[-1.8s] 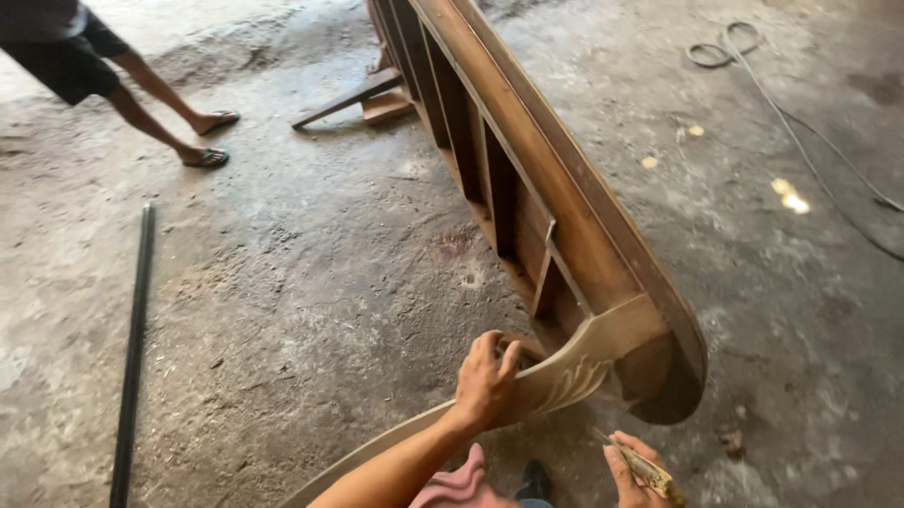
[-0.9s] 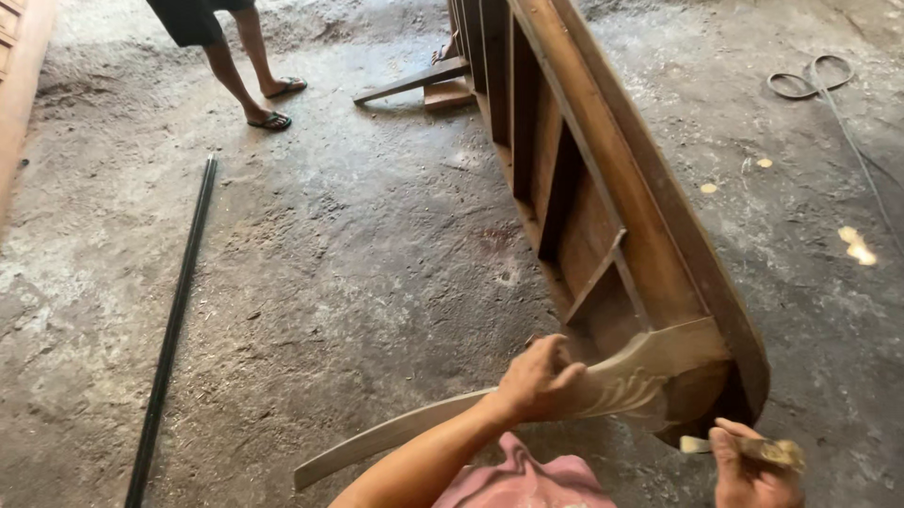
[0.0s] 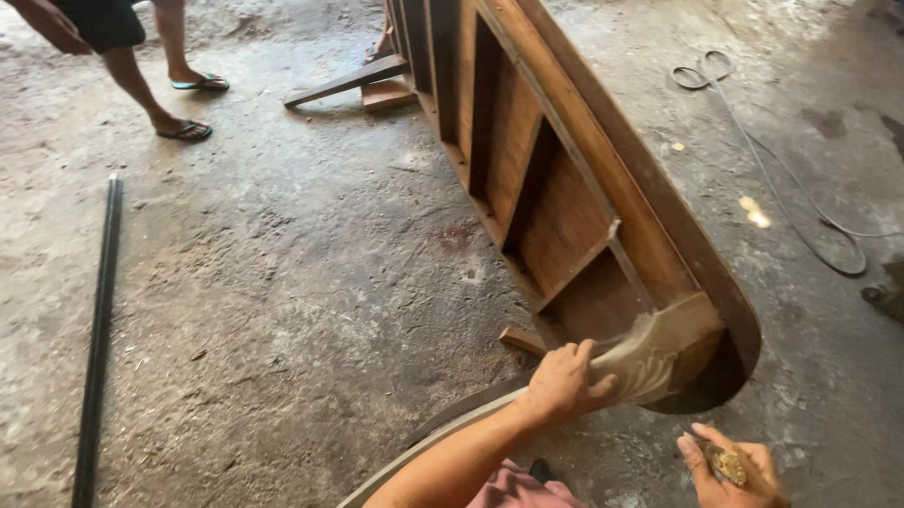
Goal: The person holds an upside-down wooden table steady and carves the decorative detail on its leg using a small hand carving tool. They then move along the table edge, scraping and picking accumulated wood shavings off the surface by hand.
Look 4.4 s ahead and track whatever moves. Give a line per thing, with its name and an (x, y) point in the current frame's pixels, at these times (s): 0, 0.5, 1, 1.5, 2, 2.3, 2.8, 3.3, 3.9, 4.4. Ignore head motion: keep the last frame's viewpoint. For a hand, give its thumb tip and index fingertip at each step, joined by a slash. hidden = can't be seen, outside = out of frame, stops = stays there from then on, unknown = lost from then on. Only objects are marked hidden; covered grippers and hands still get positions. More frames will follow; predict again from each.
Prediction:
small carving tool with worn wooden handle: (723, 463) (818, 487) (832, 497) outside outside (783, 501) (782, 503) outside outside (470, 432)
left hand: (614, 383)/(588, 352) (598, 356)/(575, 337) (617, 338)/(589, 315) (647, 398)/(648, 386) (595, 423)/(613, 389) (614, 389)/(619, 376) (630, 382)/(615, 366) (643, 411)/(639, 380) (539, 424)/(523, 367) (381, 475)/(383, 461)
right hand: (677, 448)/(690, 435) (784, 469)/(801, 454) (812, 489)/(814, 475) outside/(819, 501) outside/(798, 497) (767, 495)/(763, 487) (762, 492)/(761, 479) outside/(788, 501) outside/(700, 495) (446, 434)/(450, 410)

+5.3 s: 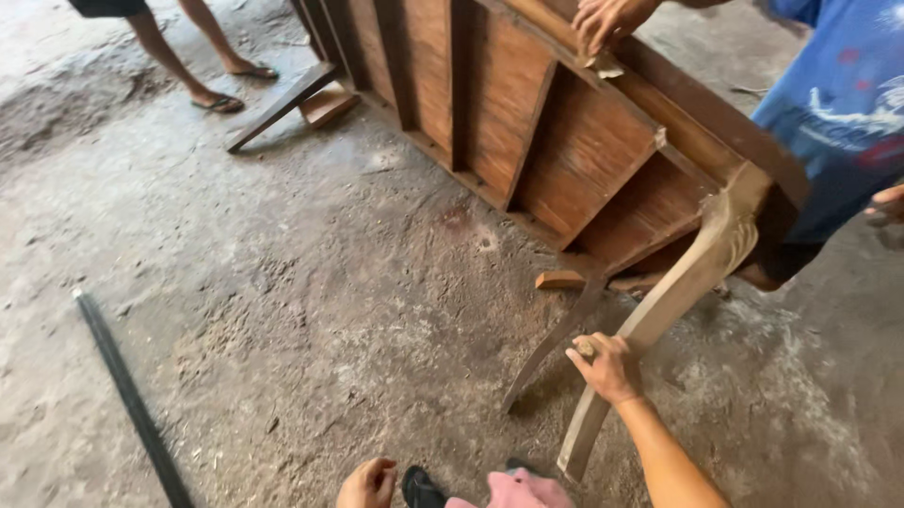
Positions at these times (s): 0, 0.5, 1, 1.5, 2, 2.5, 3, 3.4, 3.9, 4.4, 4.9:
small carving tool with worn wooden handle: (586, 350) (524, 345) (419, 214) (395, 122) (381, 56) (384, 45) outside outside (180, 8) outside outside
green-handled metal chisel: hidden hidden outside outside outside outside outside outside (199, 12) outside outside
folded reddish-brown sandpaper: hidden (583, 43) (583, 43) (583, 43) (583, 43) (600, 74) (512, 25) (487, 67) (389, 42) (54, 54) outside
left hand: (397, 464)/(394, 455) (424, 396)/(413, 358) (414, 228)/(429, 189) (396, 129)/(400, 116) (381, 60)/(391, 53) (380, 48)/(388, 39) outside outside outside/(209, 4) (34, 53)/(31, 49) outside
right hand: (570, 351)/(579, 345) (501, 342)/(510, 333) (412, 216)/(424, 203) (478, 148)/(490, 139) (582, 123)/(598, 123) (599, 120)/(626, 112) (518, 70)/(531, 68) (492, 103)/(505, 97) (402, 72)/(404, 75) (99, 84)/(102, 103) outside

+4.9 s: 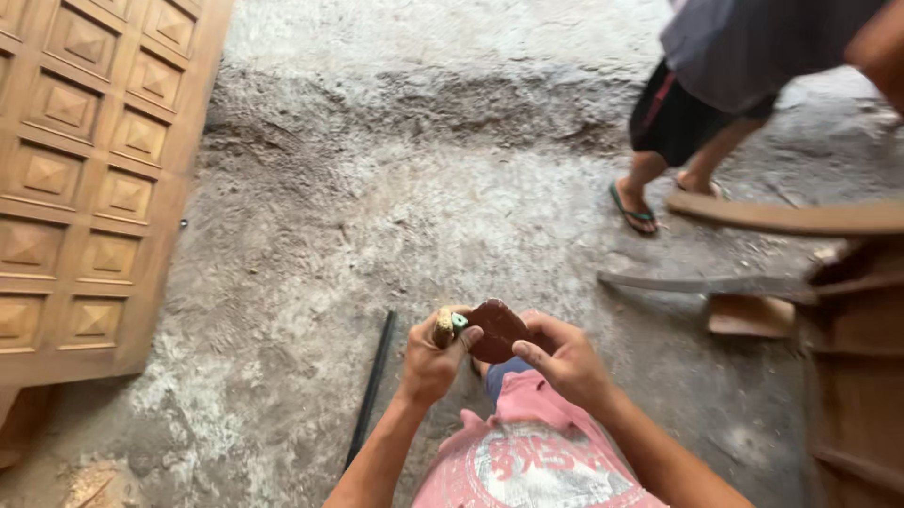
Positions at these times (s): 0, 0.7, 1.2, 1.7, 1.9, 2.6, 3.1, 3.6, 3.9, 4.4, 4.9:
small carving tool with worn wooden handle: (444, 327) (411, 72) outside outside outside outside outside outside outside outside outside
green-handled metal chisel: (458, 322) (424, 61) outside outside outside outside outside outside outside outside hidden
folded reddish-brown sandpaper: (496, 330) outside outside outside outside outside outside outside outside outside hidden
left hand: (478, 336)/(476, 319) (434, 79)/(439, 62) outside outside outside outside outside outside outside outside outside
right hand: (514, 345)/(507, 332) (456, 50)/(457, 25) outside outside outside outside outside outside outside outside outside

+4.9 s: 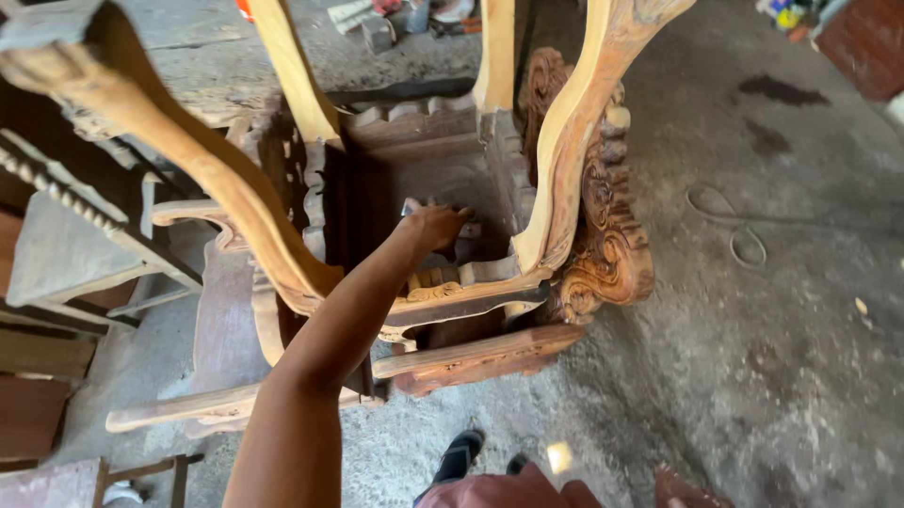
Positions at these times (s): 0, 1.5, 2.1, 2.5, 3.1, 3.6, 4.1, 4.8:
left hand: (452, 242)/(474, 207) outside outside outside outside outside outside outside
right hand: (663, 497)/(659, 485) outside outside outside outside outside outside outside

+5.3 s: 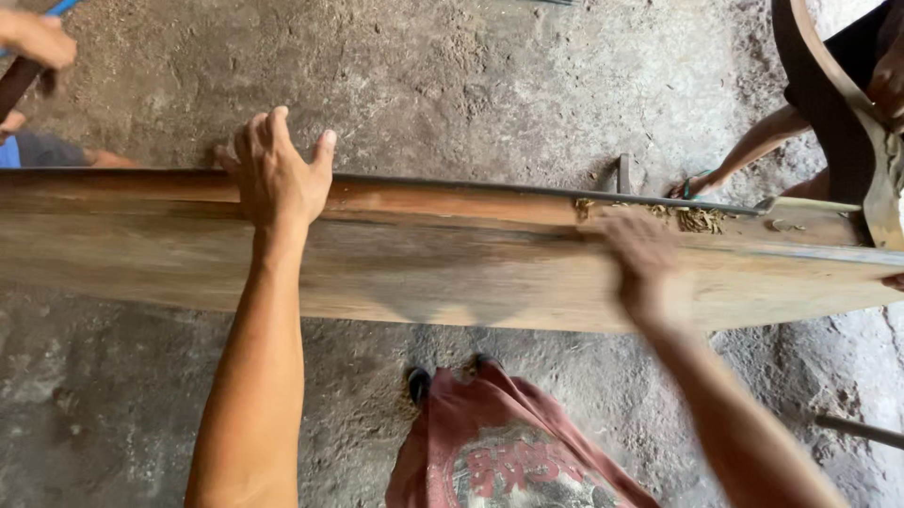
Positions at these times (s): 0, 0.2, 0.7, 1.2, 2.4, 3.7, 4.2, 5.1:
folded reddish-brown sandpaper: (607, 229) (425, 213) (433, 212) (556, 227) (488, 211) (489, 196) (377, 191) (485, 196)
left hand: (328, 137)/(280, 111) (329, 143)/(282, 113) (327, 146)/(298, 124) (313, 145)/(281, 124) unknown
right hand: (623, 241)/(592, 224) (475, 223)/(434, 213) (488, 231)/(444, 210) (606, 250)/(561, 223) (500, 222)/(499, 212) (453, 201)/(463, 196) (397, 196)/(410, 190) (444, 203)/(452, 198)

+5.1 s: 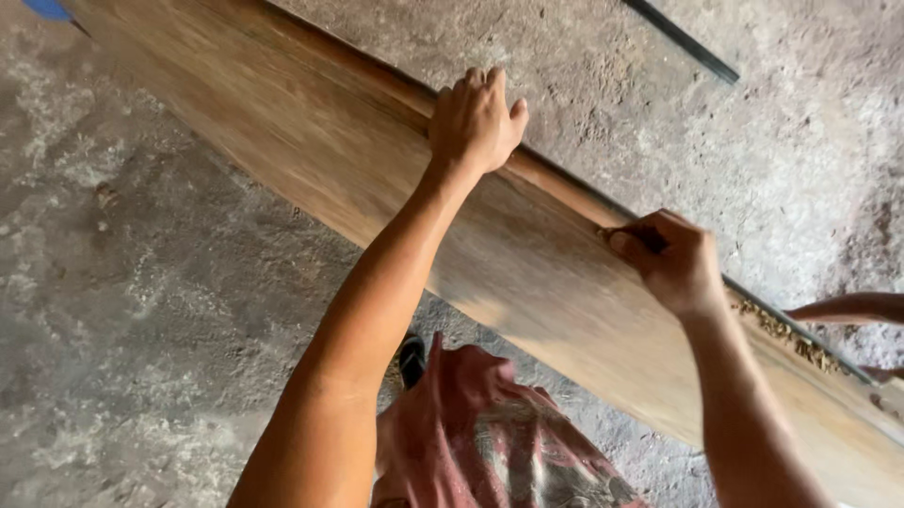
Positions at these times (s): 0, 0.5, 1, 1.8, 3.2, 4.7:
folded reddish-brown sandpaper: (633, 237) (579, 203) (557, 186) (567, 207) (569, 222) (708, 309)
left hand: (519, 100)/(495, 83) (517, 104)/(492, 87) (515, 107)/(492, 93) (513, 112)/(492, 102) (503, 111)/(483, 98) (512, 108)/(485, 91)
right hand: (590, 222)/(598, 221) (573, 212)/(580, 213) (554, 194)/(570, 208) (590, 225)/(589, 233) (592, 225)/(597, 225) (677, 285)/(693, 295)

